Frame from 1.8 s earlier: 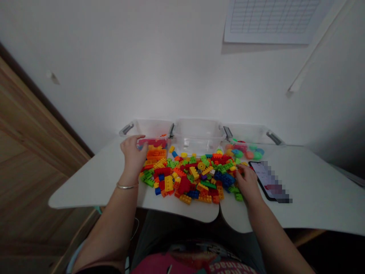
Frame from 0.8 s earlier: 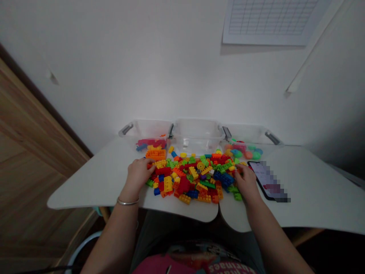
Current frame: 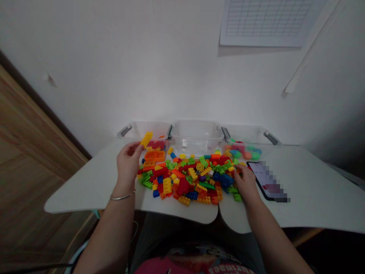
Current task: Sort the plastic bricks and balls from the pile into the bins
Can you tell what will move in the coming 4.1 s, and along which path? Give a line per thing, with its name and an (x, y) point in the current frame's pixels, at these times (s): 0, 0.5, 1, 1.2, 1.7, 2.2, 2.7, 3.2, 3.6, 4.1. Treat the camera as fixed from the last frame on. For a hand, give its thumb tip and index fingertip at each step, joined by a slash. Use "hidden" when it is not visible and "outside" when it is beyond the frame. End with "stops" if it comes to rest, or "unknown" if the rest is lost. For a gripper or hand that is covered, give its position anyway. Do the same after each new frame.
long yellow brick: (147, 139) (147, 131) hidden hidden hidden hidden hidden hidden hidden hidden
left hand: (143, 146)/(141, 143) (141, 131)/(140, 130) (143, 134)/(143, 134) (145, 137)/(146, 135) (186, 175)/(188, 165) (197, 186)/(199, 170) (195, 181)/(197, 166) (190, 179)/(194, 169) (187, 178)/(193, 170) (191, 179)/(196, 170)

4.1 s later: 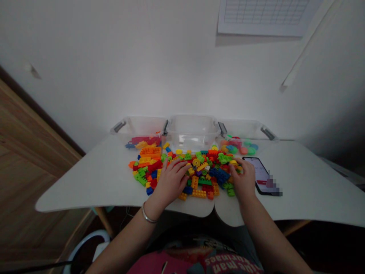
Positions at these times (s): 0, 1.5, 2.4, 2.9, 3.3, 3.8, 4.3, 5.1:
green wheeled brick: (225, 159) (141, 125) (142, 130) hidden hidden hidden hidden hidden
red shaped brick: (215, 155) (215, 155) (215, 155) (215, 155) (215, 155) (215, 155) (221, 156) (200, 162)
left hand: (186, 176)/(191, 167) (147, 136)/(134, 126) (147, 130)/(142, 127) (147, 132)/(145, 126) (174, 162)/(173, 153) (195, 176)/(196, 164) (196, 176)/(196, 164) (198, 169)/(197, 156)
right hand: (230, 164)/(232, 160) (225, 169)/(222, 164) (232, 167)/(227, 164) (230, 167)/(226, 163) (224, 164)/(221, 158) (222, 161)/(215, 156) (220, 157)/(221, 151) (207, 165)/(207, 157)

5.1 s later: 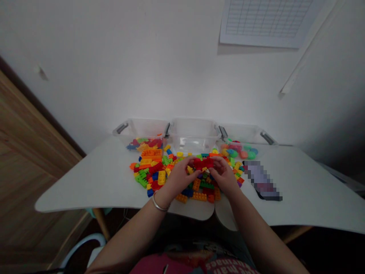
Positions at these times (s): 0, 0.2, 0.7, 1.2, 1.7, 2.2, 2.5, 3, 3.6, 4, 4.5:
red shaped brick: (202, 164) (195, 162) (137, 125) (145, 130) hidden hidden hidden hidden hidden hidden hidden
small white and gray toy piece: hidden hidden hidden hidden hidden hidden hidden hidden (206, 173) (206, 174) (233, 154)
left hand: (199, 171)/(198, 158) (191, 168)/(189, 156) (140, 131)/(132, 128) (148, 134)/(140, 133) (149, 133)/(142, 127) (194, 170)/(197, 165) (195, 173)/(198, 169) (197, 170)/(197, 168) (203, 173)/(202, 164) (204, 174)/(203, 162) (196, 183)/(196, 168)
right hand: (208, 167)/(208, 160) (209, 169)/(209, 161) (220, 173)/(218, 166) (221, 173)/(218, 167) (222, 173)/(218, 167) (228, 170)/(223, 167) (227, 169)/(221, 166) (227, 168)/(223, 166) (208, 174)/(206, 171) (205, 176)/(203, 172) (228, 153)/(229, 151)

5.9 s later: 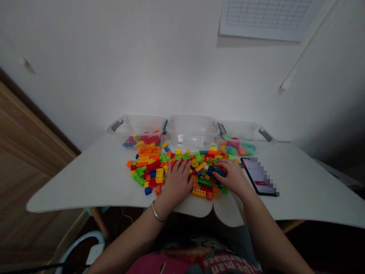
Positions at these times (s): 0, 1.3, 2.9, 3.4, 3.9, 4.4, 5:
blue shaped brick: (217, 173) (216, 164) hidden hidden hidden hidden hidden
right hand: (214, 172)/(214, 167) (214, 167)/(216, 160) (222, 171)/(219, 167) stops

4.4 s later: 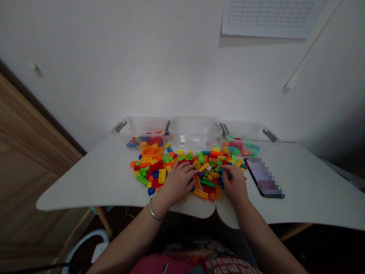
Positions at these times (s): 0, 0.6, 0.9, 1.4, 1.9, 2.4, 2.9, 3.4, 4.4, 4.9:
red rectangular brick: (179, 170) (179, 170) (179, 170) (179, 170) (178, 169) (171, 123) (175, 134) (179, 144) stops
left hand: (195, 179)/(200, 172) (168, 169)/(167, 167) (171, 169)/(168, 168) (178, 174)/(177, 163) (180, 176)/(181, 159) (178, 130)/(170, 114) (183, 129)/(178, 127) (181, 134)/(179, 125) (192, 175)/(190, 164) (190, 174)/(192, 162)

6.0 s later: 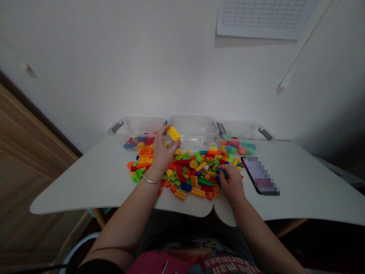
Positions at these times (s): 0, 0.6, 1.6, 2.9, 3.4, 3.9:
yellow rectangular brick: (173, 134) (180, 128) (188, 147) stops
round yellow piece: (193, 164) (193, 164) (193, 164) (193, 164) (194, 163) (186, 137)
left hand: (178, 139)/(170, 126) (183, 131)/(177, 122) (184, 148)/(181, 135) (189, 182)/(184, 165) stops
right hand: (221, 171)/(217, 169) (222, 171)/(217, 170) (222, 171)/(217, 170) (194, 168)/(193, 160) (193, 165)/(191, 158) (186, 140)/(185, 134)

